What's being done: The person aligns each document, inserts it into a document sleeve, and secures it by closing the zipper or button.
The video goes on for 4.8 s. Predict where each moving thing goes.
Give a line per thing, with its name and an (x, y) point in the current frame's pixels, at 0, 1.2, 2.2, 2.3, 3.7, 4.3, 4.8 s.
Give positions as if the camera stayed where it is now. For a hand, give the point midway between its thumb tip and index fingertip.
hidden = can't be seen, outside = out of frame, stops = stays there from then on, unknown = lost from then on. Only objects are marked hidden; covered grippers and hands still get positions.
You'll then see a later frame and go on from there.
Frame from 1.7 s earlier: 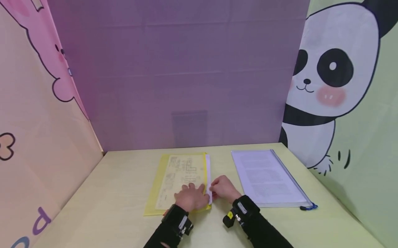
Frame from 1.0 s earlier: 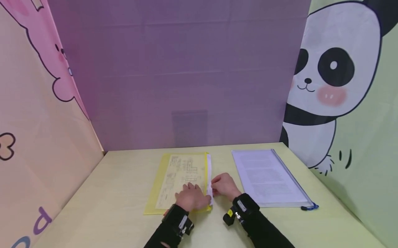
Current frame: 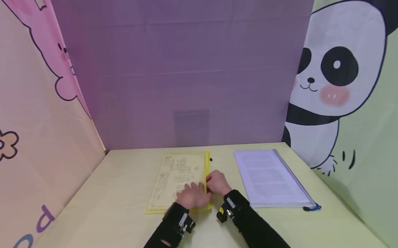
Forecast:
yellow zippered document sleeve: (181, 181) (185, 178) (188, 176) stops
white document with printed diagrams: (179, 180) (183, 177) (187, 175) stops
left hand: (207, 187) (199, 199) (191, 199) (191, 199) (181, 194) stops
right hand: (206, 186) (227, 175) (234, 171) (235, 171) (236, 177) (232, 178) (230, 181)

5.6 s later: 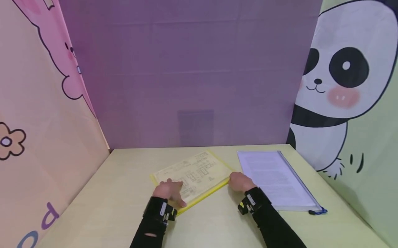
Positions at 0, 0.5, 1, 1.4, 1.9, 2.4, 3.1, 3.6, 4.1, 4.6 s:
right hand: (232, 183) (228, 184) (227, 185) (227, 185) (225, 187) (224, 187) (220, 191) stops

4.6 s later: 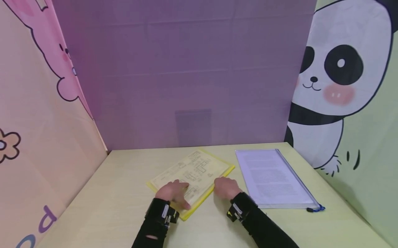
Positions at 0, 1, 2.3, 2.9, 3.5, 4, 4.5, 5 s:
left hand: (190, 196) (191, 196) (194, 196) (195, 196) (195, 196) (197, 195) stops
right hand: (219, 189) (214, 195) (217, 191) (217, 193) (215, 198) (217, 194) (221, 191) (221, 191)

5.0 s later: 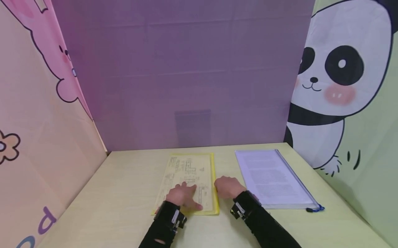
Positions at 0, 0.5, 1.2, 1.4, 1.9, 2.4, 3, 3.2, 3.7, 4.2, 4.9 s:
yellow zippered document sleeve: (188, 183) (188, 183) (188, 180) (189, 178) (189, 177) (189, 177) (188, 177) (188, 177) (187, 174) stops
white document with printed diagrams: (187, 183) (187, 183) (187, 180) (187, 178) (188, 177) (187, 177) (187, 177) (187, 177) (185, 174) stops

